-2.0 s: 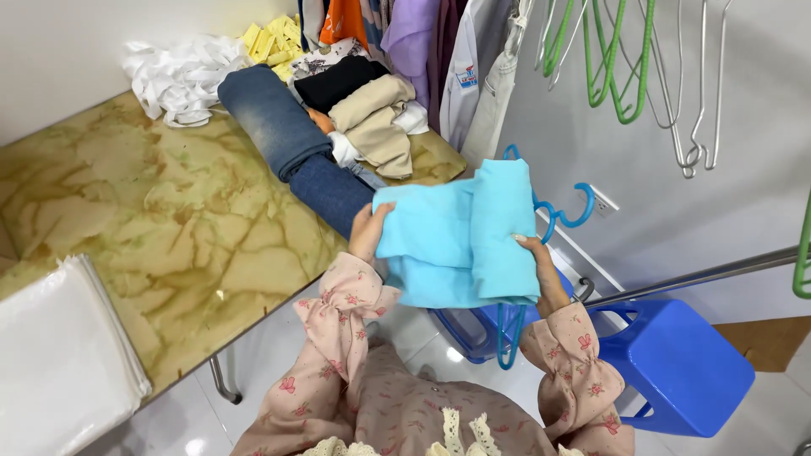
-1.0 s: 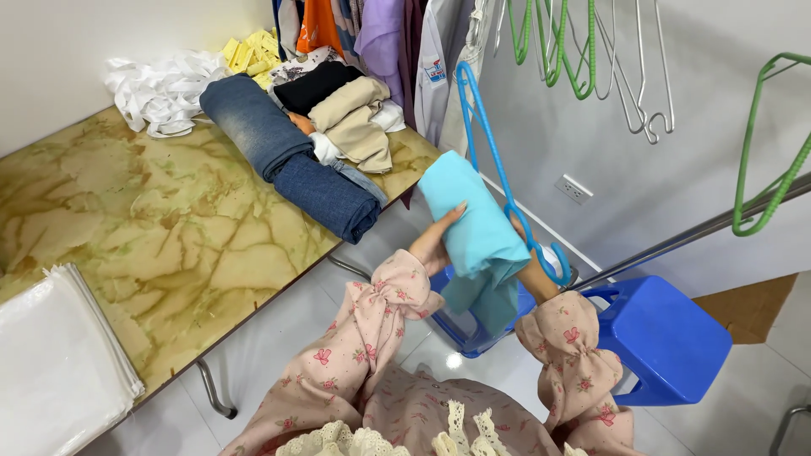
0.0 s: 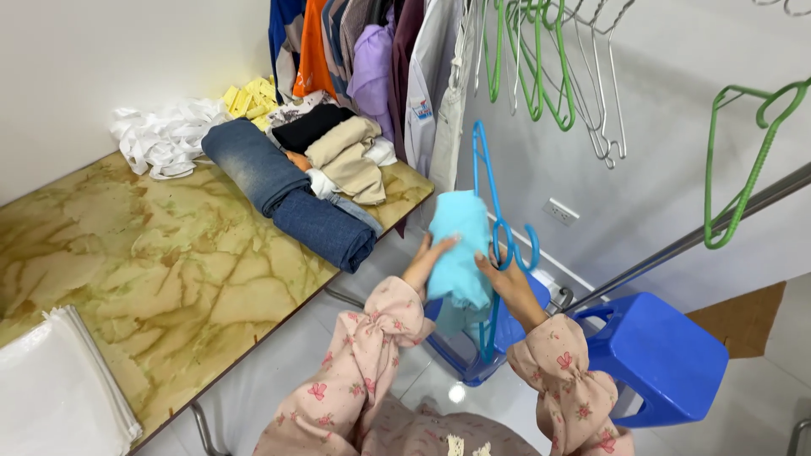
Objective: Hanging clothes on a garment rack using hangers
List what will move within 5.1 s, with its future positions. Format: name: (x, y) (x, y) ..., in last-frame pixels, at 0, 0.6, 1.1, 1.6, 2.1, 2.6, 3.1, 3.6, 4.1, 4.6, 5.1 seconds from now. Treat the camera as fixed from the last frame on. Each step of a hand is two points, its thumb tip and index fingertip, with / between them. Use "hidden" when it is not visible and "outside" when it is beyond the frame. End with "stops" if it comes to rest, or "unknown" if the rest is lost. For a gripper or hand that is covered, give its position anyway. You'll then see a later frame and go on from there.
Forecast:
light blue polo shirt: (460, 248) (472, 253) (466, 275) (441, 261) (438, 273) (455, 293) (446, 297) (484, 290) (463, 302) (464, 309) (473, 297)
blue plastic hanger: (494, 234) (524, 240) (513, 242) (537, 210) (480, 209) (565, 178) (550, 159) (540, 169) (585, 186) (485, 223) (541, 186)
left hand: (466, 230)/(436, 226) (462, 249)/(449, 235) (459, 268)/(451, 253) (422, 222)/(406, 218) (447, 232)/(438, 240) (360, 237)/(347, 256) (360, 253)/(347, 252) (493, 286)/(482, 254) (391, 252)/(390, 250) (503, 263)/(496, 258) (471, 287)/(468, 270)
right hand: (472, 242)/(489, 263) (505, 248)/(503, 240) (470, 265)/(498, 260) (500, 234)/(532, 237) (455, 261)/(483, 260) (539, 212)/(549, 226) (526, 195)/(541, 209) (497, 202)/(515, 225) (549, 216)/(563, 240) (472, 274)/(492, 265) (502, 231)/(528, 236)

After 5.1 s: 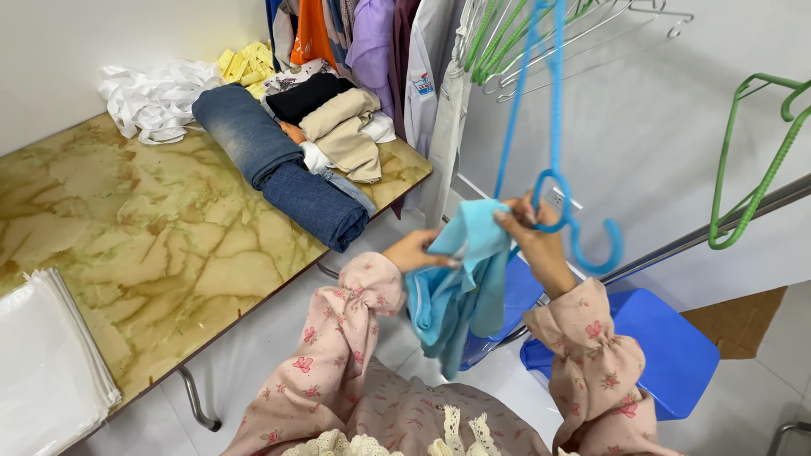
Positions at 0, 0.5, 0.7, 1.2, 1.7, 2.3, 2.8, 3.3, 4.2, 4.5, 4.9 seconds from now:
light blue polo shirt: (461, 276) (467, 277) (450, 280) (427, 251) (421, 275) (454, 258) (469, 274) (456, 270) (503, 282) (488, 256) (454, 186)
blue plastic hanger: (539, 165) (555, 212) (538, 207) (475, 233) (445, 223) (460, 214) (487, 213) (480, 213) (473, 184) (463, 152) (433, 100)
left hand: (460, 266)/(459, 249) (421, 212)/(427, 201) (440, 221)/(452, 197) (420, 185)/(428, 173) (335, 229)/(327, 220) (432, 221)/(420, 230) (446, 230)/(425, 228) (444, 236)/(428, 223) (418, 157)/(423, 163) (423, 138)/(426, 138) (429, 81)/(429, 87)
right hand: (495, 210)/(521, 217) (543, 232)/(541, 244) (585, 224)/(537, 229) (491, 239)/(462, 257) (473, 226)/(489, 232) (471, 220)/(498, 223) (516, 236)/(527, 201) (509, 234)/(518, 222) (506, 229)/(502, 210) (474, 199)/(485, 179) (458, 152)/(460, 142)

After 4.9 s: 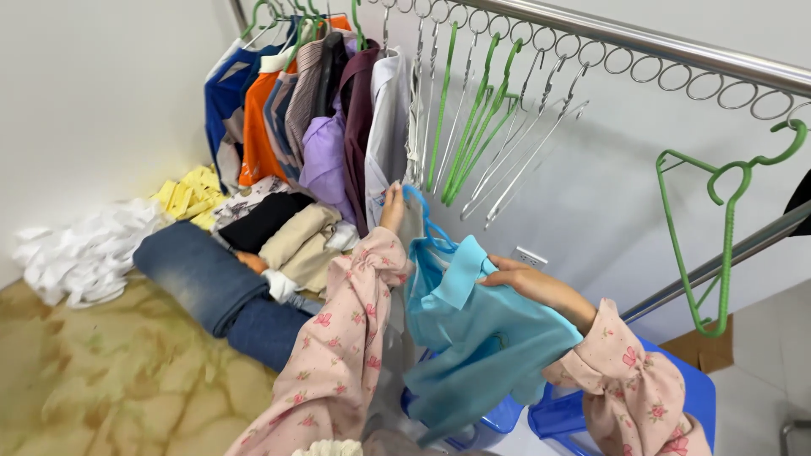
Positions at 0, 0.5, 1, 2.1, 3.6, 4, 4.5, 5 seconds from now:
light blue polo shirt: (479, 329) (446, 281) (422, 178) (416, 147) (409, 168) stops
blue plastic hanger: (433, 238) (420, 183) (418, 66) (417, 49) (417, 49) hidden hidden hidden
dark blue cuffed jeans: (270, 333) (270, 333) (270, 333) (270, 333) (270, 333) (270, 333) (270, 333) (310, 321)
left hand: (397, 183)/(395, 184) (413, 173)/(429, 179) (408, 121)/(411, 128) (430, 157)/(414, 142) (336, 258)/(335, 251) (262, 365)/(260, 358) (218, 373)/(230, 383) (191, 322)/(196, 330)
right hand: (466, 281)/(458, 260) (439, 230)/(448, 217) (419, 134)/(418, 127) (430, 151)/(432, 120) (494, 218)/(494, 210) (491, 278)/(490, 272) (371, 298)/(391, 315) (297, 339)/(320, 289)

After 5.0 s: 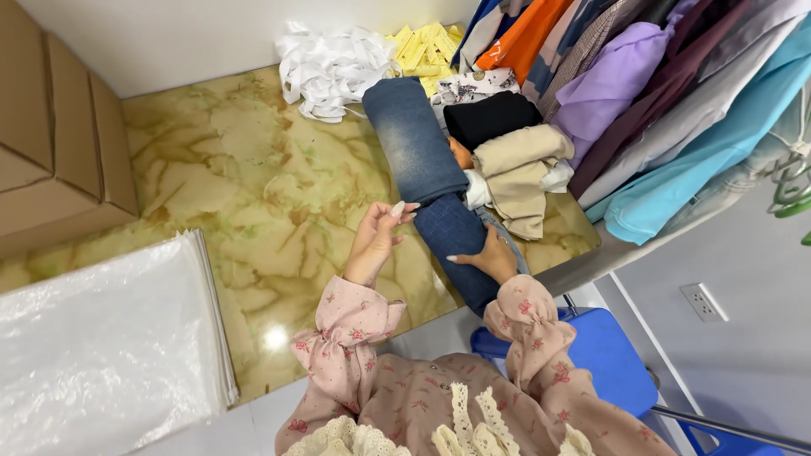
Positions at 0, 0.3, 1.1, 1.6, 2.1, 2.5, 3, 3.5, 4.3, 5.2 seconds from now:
dark blue cuffed jeans: (461, 248) (466, 256) (419, 276) (389, 292) (425, 330) (495, 366) (556, 415) (537, 361) (555, 368) (634, 320)
left hand: (400, 206)/(396, 214) (423, 225)/(421, 235) (397, 270)/(370, 279) (357, 301)/(328, 301) (420, 325)/(393, 304) (492, 389)/(464, 364) (528, 334)/(527, 355) (511, 327)/(516, 324) (578, 344)/(557, 319) (563, 225)/(569, 215)
right hand: (449, 261)/(486, 225) (458, 264)/(487, 244) (409, 276)/(416, 272) (374, 293)/(378, 288) (397, 340)/(395, 312) (486, 400)/(471, 368) (548, 427)/(526, 380) (538, 370)/(528, 375) (599, 363)/(612, 363) (746, 322)/(738, 308)

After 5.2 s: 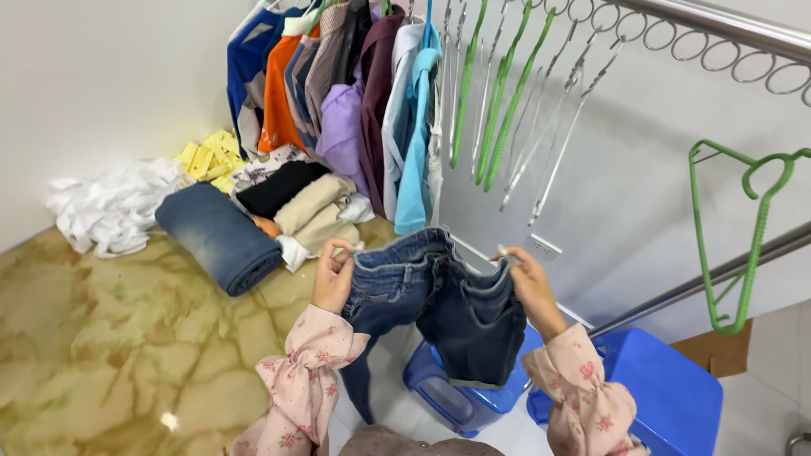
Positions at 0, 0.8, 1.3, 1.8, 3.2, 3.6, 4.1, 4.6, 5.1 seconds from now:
dark blue cuffed jeans: (431, 304) (368, 240) (369, 222) (383, 238) (458, 383) (375, 402) outside outside outside
silver wire hanger: hidden (449, 102) (455, 89) (467, 100) (483, 222) (280, 339) outside outside outside
left hand: (353, 256)/(349, 248) (305, 223)/(305, 215) (297, 214)/(294, 209) (304, 222)/(303, 219) (318, 282)/(228, 274) (213, 378)/(128, 394) outside outside outside
right hand: (506, 263)/(497, 256) (446, 164)/(454, 160) (468, 130)/(443, 136) (486, 149)/(467, 165) (620, 304)/(590, 315) (467, 319)/(466, 351) (354, 399)/(366, 403) outside/(289, 442) (298, 412)/(264, 416)

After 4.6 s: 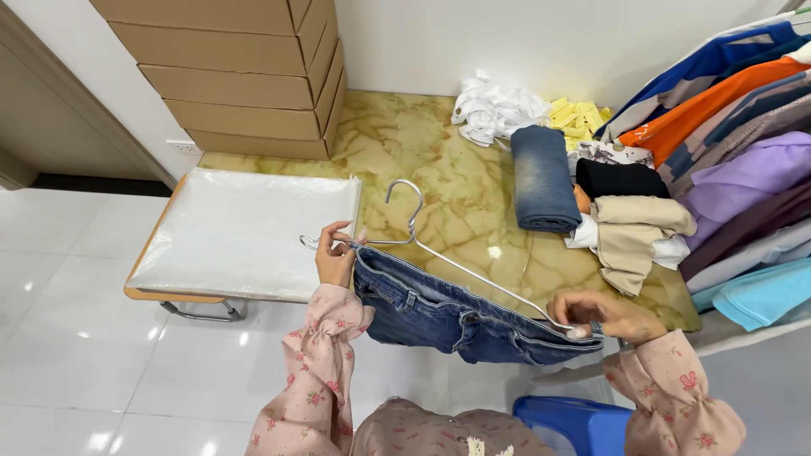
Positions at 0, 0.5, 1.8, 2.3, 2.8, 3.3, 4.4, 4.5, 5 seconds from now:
dark blue cuffed jeans: (463, 323) (459, 318) (483, 307) (480, 303) (504, 302) (506, 300) (481, 287) (481, 290) (501, 288)
silver wire hanger: (418, 251) (422, 242) (436, 219) (440, 217) (448, 208) (456, 208) (433, 202) (433, 203) (446, 203)
left hand: (364, 234)/(345, 224) (360, 226)/(351, 214) (380, 207)/(375, 213) (378, 206)/(374, 208) (402, 199)/(400, 196) (408, 200)/(406, 200) (378, 202)/(382, 209) (377, 203)/(379, 209) (392, 214)/(393, 218)
right hand: (568, 332)/(560, 326) (570, 318)/(547, 296) (590, 296)/(573, 275) (602, 307)/(565, 268) (627, 303)/(575, 266) (633, 301)/(587, 267) (595, 258)/(568, 258) (594, 260)/(566, 256) (618, 235)/(597, 217)

